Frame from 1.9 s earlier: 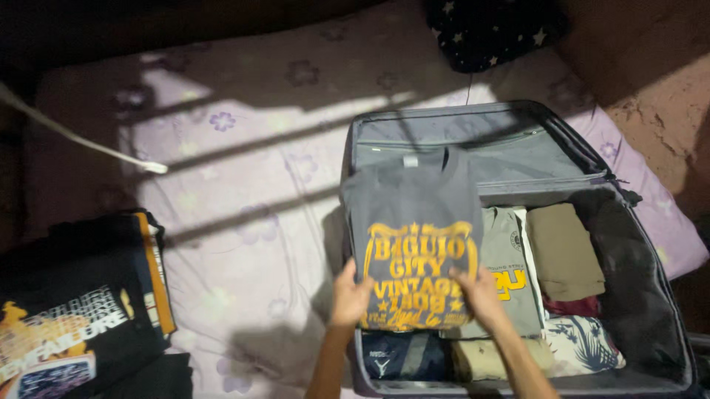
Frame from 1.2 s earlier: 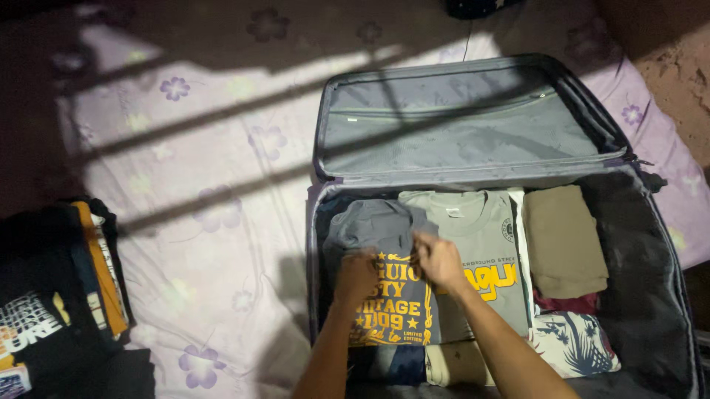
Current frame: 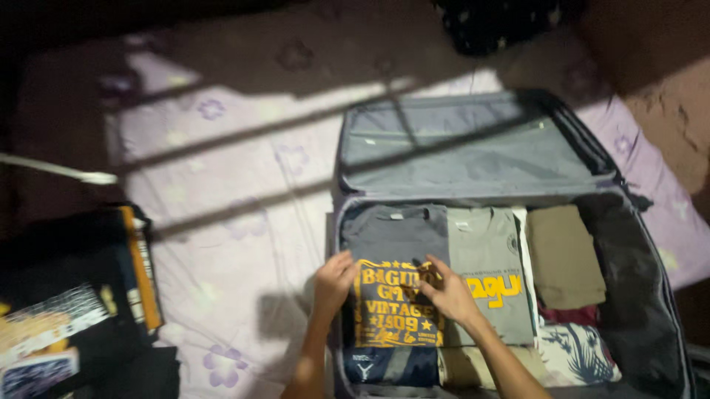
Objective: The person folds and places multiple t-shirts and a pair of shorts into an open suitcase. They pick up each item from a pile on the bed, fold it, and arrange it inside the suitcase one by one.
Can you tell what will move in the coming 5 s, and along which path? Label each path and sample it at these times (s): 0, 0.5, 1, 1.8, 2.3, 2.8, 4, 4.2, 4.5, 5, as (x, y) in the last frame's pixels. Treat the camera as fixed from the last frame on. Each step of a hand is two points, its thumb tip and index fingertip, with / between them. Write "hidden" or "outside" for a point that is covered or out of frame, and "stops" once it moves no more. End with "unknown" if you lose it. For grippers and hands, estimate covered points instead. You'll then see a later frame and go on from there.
black t-shirt with flame graphic: (44, 316) (44, 316) (44, 316) (44, 316) (67, 321) (74, 351) (474, 267) (479, 275) (476, 279) (469, 286)
left hand: (356, 268)/(348, 255) (214, 349)/(215, 336) outside (63, 398)/outside (49, 383)/(49, 375) outside (438, 297)/(439, 270) (449, 315)/(446, 297) (448, 313)/(443, 303) (442, 302)/(437, 297)
right hand: (418, 284)/(429, 256) (361, 303)/(362, 282) (231, 350)/(239, 325) (152, 358)/(163, 348) (131, 329)/(143, 338) (136, 334)/(138, 331) (546, 282)/(539, 263) (536, 302)/(538, 284) (525, 317)/(534, 296) (520, 301)/(529, 278)

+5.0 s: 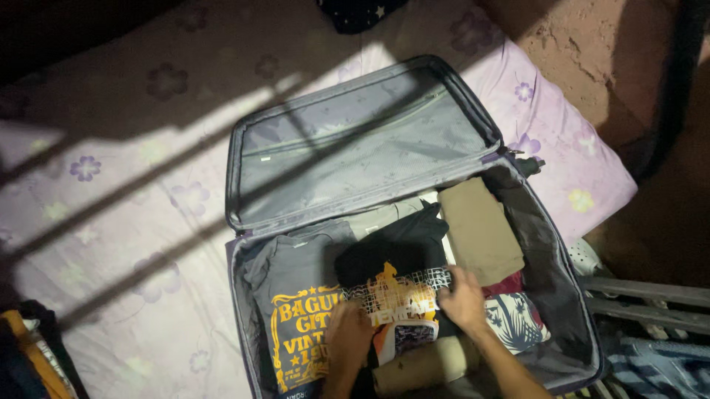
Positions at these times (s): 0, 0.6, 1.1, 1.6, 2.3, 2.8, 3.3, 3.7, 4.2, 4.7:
black t-shirt with flame graphic: (396, 286) (395, 268) stops
black folded shorts: outside outside outside outside outside outside outside (298, 362) (466, 317) (506, 305)
left hand: (363, 316)/(359, 312) (349, 237)/(345, 216) (221, 359)/(224, 351) outside outside outside outside (283, 389)/(253, 345) (439, 334)/(439, 286) (474, 301)/(485, 273)
right hand: (443, 292)/(448, 266) (398, 227)/(404, 197) (313, 309)/(314, 297) outside outside outside outside (306, 371)/(325, 331) (447, 362)/(508, 330) (471, 332)/(514, 291)

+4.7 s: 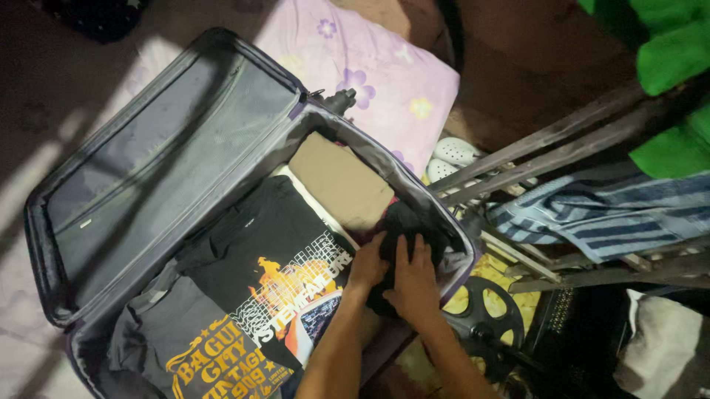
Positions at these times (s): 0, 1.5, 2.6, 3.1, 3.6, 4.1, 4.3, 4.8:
black folded garment: hidden hidden outside outside outside outside (303, 363) (399, 264)
left hand: (385, 262)/(383, 230) outside outside outside outside outside (289, 386)/(263, 328) (376, 286)/(363, 249)
right hand: (388, 296)/(404, 238) (292, 367)/(290, 335) outside outside outside outside/(252, 383) (340, 355)/(334, 319) (416, 296)/(441, 266)

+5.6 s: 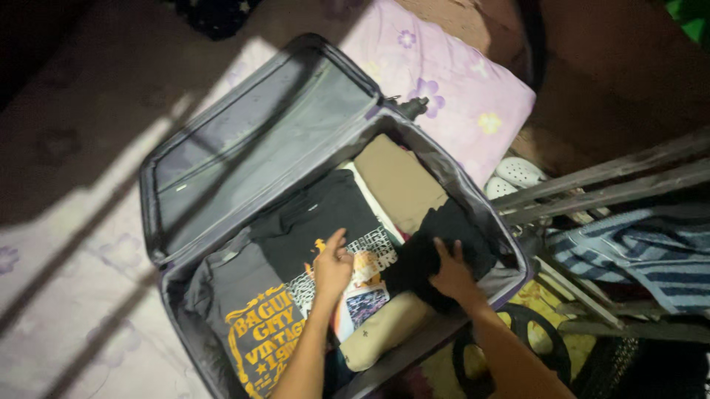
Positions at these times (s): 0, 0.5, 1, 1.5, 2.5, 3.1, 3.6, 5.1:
black folded garment: (442, 249) (445, 275) stops
multicolored striped shorts: outside outside outside outside outside outside outside (323, 314)
left hand: (346, 253)/(341, 228) (241, 304)/(230, 285) outside outside outside outside outside (322, 379)/(329, 355)
right hand: (431, 278)/(441, 238) (385, 250)/(395, 226) (247, 330)/(256, 298) outside outside outside outside/(242, 362) (368, 306)/(363, 307)

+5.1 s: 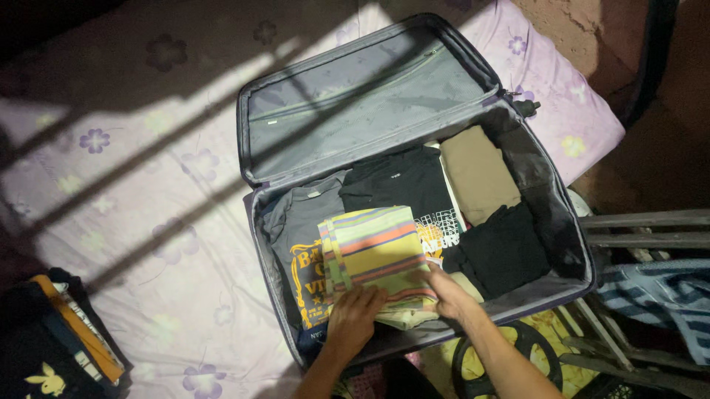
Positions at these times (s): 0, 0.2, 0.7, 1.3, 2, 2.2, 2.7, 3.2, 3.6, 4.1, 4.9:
multicolored striped shorts: (375, 260) (382, 278) (374, 292) (381, 246) (377, 242) (378, 235) (442, 239) (448, 275) (452, 280) (455, 314) (429, 309)
left hand: (371, 310)/(384, 291) (363, 332)/(382, 315) (351, 263)/(357, 214) (366, 291)/(374, 284) (378, 287)/(381, 262) (390, 288)/(383, 256) (438, 262)/(424, 244) (434, 266)/(438, 275) (429, 295)/(417, 218) (442, 323)/(420, 286) (417, 337)/(412, 292)
right hand: (418, 265)/(411, 266) (425, 243)/(413, 251) (385, 252)/(379, 236) (443, 293)/(420, 277) (395, 288)/(401, 260) (391, 273)/(401, 249) (443, 251)/(425, 245) (466, 266)/(448, 255) (457, 289)/(433, 272) (449, 331)/(422, 295) (469, 315)/(441, 283)

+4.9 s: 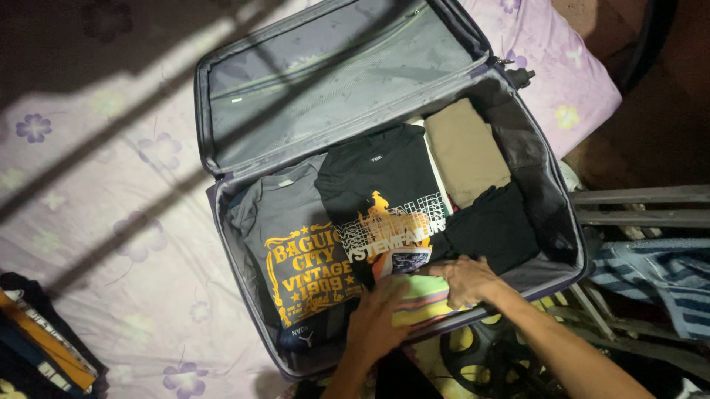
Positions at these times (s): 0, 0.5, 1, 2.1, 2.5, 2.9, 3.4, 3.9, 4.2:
multicolored striped shorts: (419, 299) (423, 300) (421, 294) (412, 289) (449, 277) (449, 277) hidden hidden hidden
black Playboy t-shirt: (10, 378) (10, 378) (10, 378) (10, 378) (10, 378) (10, 378) (10, 378) (21, 382) (20, 393)
left hand: (407, 331)/(402, 286) (404, 306)/(386, 286) (405, 326)/(403, 280) (360, 282)/(350, 279) (289, 327)/(286, 326) outside/(149, 398) outside outside outside
right hand: (460, 306)/(431, 273) (446, 290)/(426, 249) (441, 301)/(415, 253) (438, 294)/(422, 246) (369, 304)/(371, 271) (257, 330)/(254, 302) outside/(131, 397) outside/(104, 397) (28, 397)/(50, 388)

